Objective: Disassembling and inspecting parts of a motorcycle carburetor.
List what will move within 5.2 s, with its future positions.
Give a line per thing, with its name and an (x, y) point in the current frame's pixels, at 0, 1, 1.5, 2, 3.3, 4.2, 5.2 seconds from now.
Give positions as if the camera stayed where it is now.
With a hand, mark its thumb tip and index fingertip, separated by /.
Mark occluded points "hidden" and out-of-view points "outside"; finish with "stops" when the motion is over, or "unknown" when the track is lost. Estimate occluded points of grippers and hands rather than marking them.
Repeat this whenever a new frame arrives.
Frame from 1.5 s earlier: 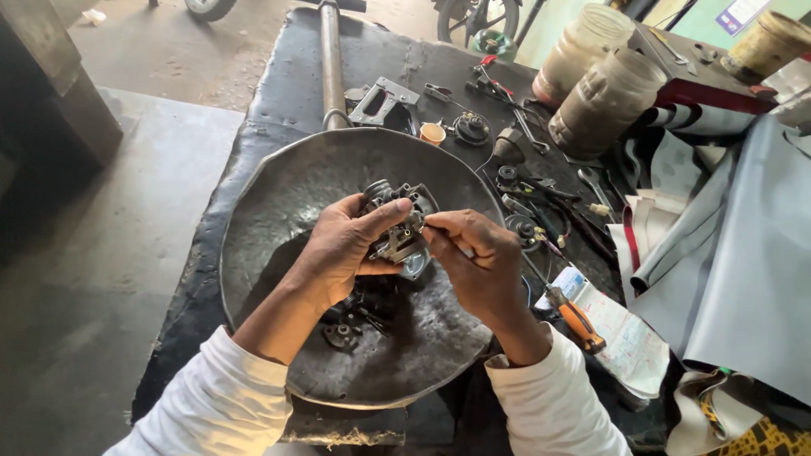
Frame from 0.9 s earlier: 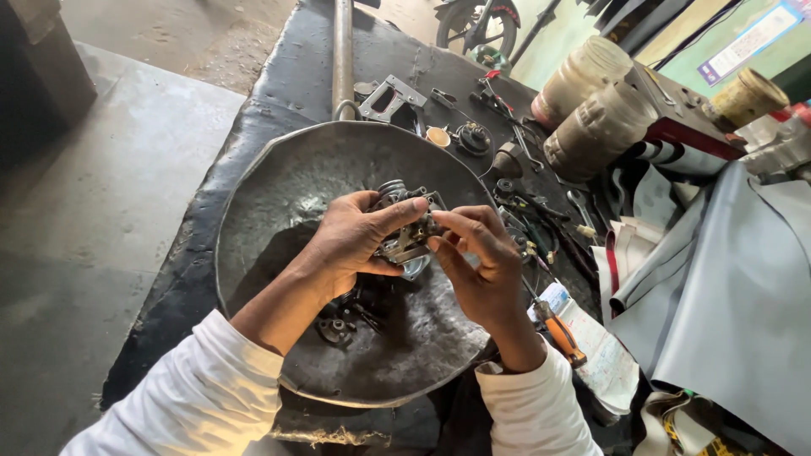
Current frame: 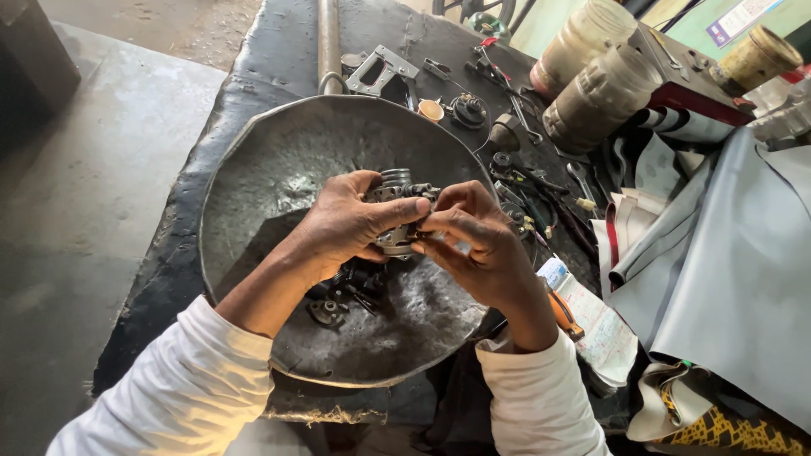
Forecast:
metal carburetor body: (399, 210) (404, 217) (392, 187) (382, 179) (414, 179) (414, 176) (368, 154)
long orange-handled screwdriver: (553, 301) (553, 301) (553, 301) (553, 301) (553, 301) (553, 301) (535, 207)
left hand: (423, 202)/(408, 201) (424, 196)/(412, 202) (393, 176)/(384, 178) (383, 161)/(373, 162) (432, 221)/(421, 159) (433, 224)/(411, 152) (359, 145)/(356, 139)
right hand: (416, 246)/(421, 228) (422, 245)/(424, 227) (436, 233)/(440, 230) (408, 284)/(383, 271) (442, 207)/(437, 199) (448, 200)/(447, 189) (515, 231)/(510, 228)

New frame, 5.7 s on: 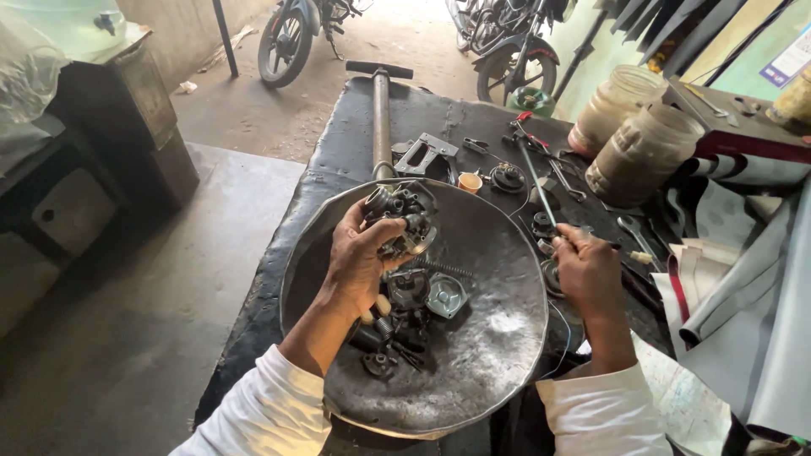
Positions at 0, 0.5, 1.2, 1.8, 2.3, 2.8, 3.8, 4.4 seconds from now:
metal carburetor body: (402, 218) (403, 214) (421, 227) (451, 239) (445, 239) (428, 230) (400, 220) (381, 207)
long orange-handled screwdriver: (555, 225) hidden hidden (591, 319) (591, 319) (591, 319) (718, 231) (637, 270)
left hand: (399, 221)/(391, 197) (415, 237)/(403, 193) (436, 255)/(422, 202) (461, 276)/(445, 215) (460, 275)/(445, 217) (432, 236)/(419, 213) (406, 219)/(395, 206) (409, 219)/(369, 187)
right hand: (557, 239)/(557, 226) (517, 261)/(530, 252) (521, 236)/(521, 234) (478, 259)/(481, 249) (476, 256)/(479, 248) (540, 254)/(546, 253) (677, 215)/(664, 206) (606, 249)/(596, 233)

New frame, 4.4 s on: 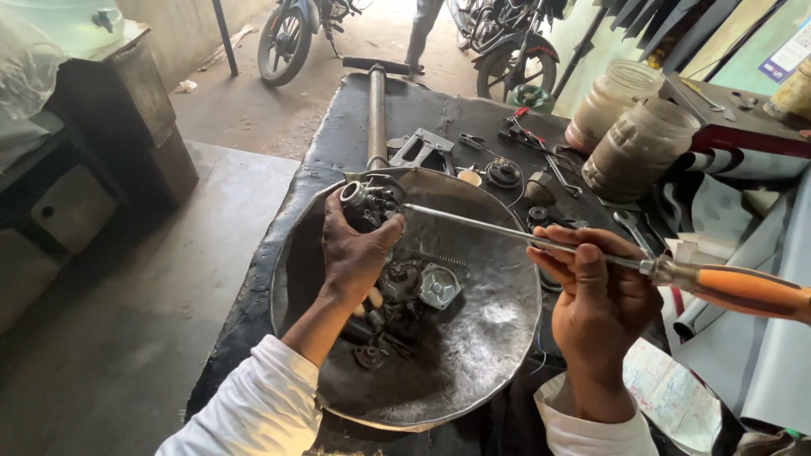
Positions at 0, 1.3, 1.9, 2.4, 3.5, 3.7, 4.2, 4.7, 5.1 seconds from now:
long orange-handled screwdriver: (608, 258) (578, 257) (588, 262) (592, 270) (597, 280) (594, 286) (588, 293) (587, 274) (580, 284)
right hand: (591, 246)/(582, 230) (597, 243)/(588, 229) (579, 249)/(575, 240) (579, 251)/(565, 242) (572, 263)/(567, 254) (563, 275)/(560, 264) (548, 279)/(546, 268) (553, 272)/(549, 252) (551, 264)/(547, 246)

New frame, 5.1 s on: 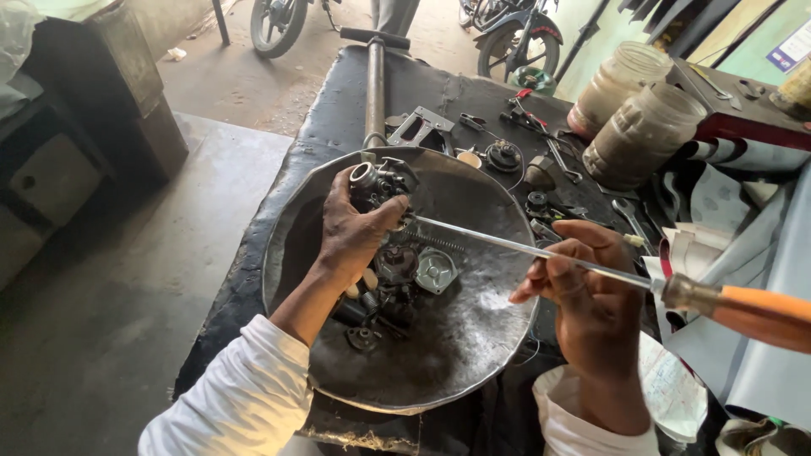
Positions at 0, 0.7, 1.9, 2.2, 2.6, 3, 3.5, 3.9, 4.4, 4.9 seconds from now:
metal carburetor body: (381, 189) (386, 190) (351, 178) (347, 174) (340, 180) (351, 184) (358, 187) (355, 188) (357, 188) (366, 189)
long orange-handled screwdriver: (615, 274) (621, 278) (651, 277) (734, 242) (573, 349) (526, 336) (506, 331) (505, 330) (505, 331) (495, 342)
left hand: (402, 200)/(378, 167) (409, 206)/(383, 169) (317, 153)/(335, 151) (303, 150)/(324, 151) (313, 151)/(327, 153) (321, 156)/(337, 156) (327, 162)/(339, 162) (327, 162)/(338, 162) (327, 163)/(339, 164) (338, 164)/(348, 159)
right hand: (567, 249)/(563, 230) (552, 256)/(547, 250) (656, 332)/(650, 287) (650, 292)/(652, 232) (587, 413)/(588, 331) (581, 417)/(586, 368) (567, 415)/(573, 374) (562, 413)/(568, 373) (563, 412)/(567, 375) (563, 428)/(554, 386)

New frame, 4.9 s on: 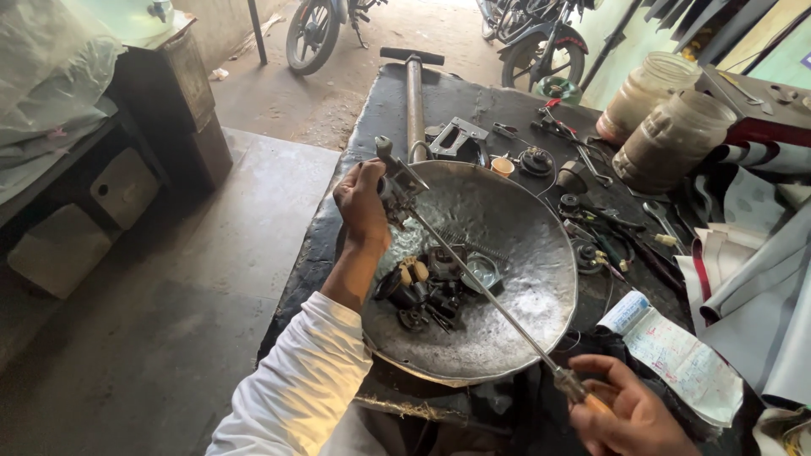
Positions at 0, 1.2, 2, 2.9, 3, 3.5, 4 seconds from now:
right hand: (587, 412)/(577, 374) (544, 414)/(557, 368) (551, 411)/(547, 376) (550, 411)/(556, 369) (550, 409)/(555, 369) (553, 411)/(558, 371) (555, 400)/(558, 396)

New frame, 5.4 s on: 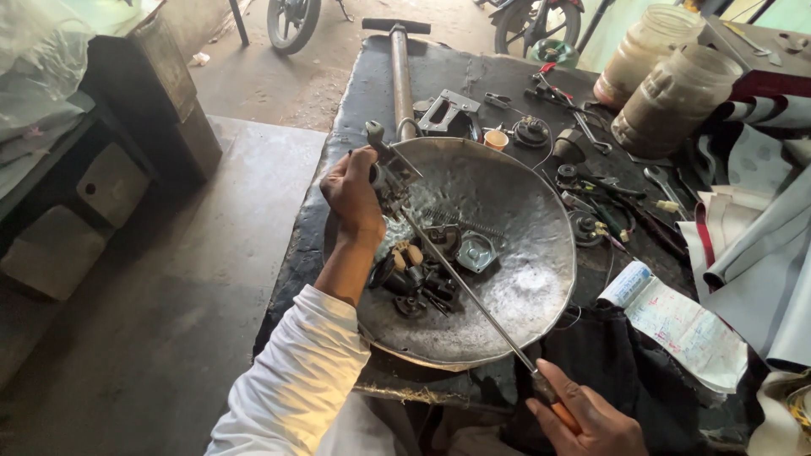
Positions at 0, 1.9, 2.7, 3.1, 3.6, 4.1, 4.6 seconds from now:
metal carburetor body: (390, 172) (377, 204) (385, 191) (389, 190) (381, 183) (405, 191) (405, 188)
long orange-handled screwdriver: (499, 329) (546, 303) (586, 303) (578, 319) stops
left hand: (366, 152)/(375, 149) (342, 164)/(378, 174) (364, 153)/(368, 156) (369, 153)/(383, 157) (354, 153)/(381, 158) (394, 169)/(405, 170) (386, 162)/(397, 164)
right hand: (532, 406)/(545, 360) (569, 377)/(573, 342) (584, 335)/(601, 308) (593, 325)/(612, 307) (544, 374)/(540, 361) (509, 269)/(510, 262) (458, 307)/(461, 297)

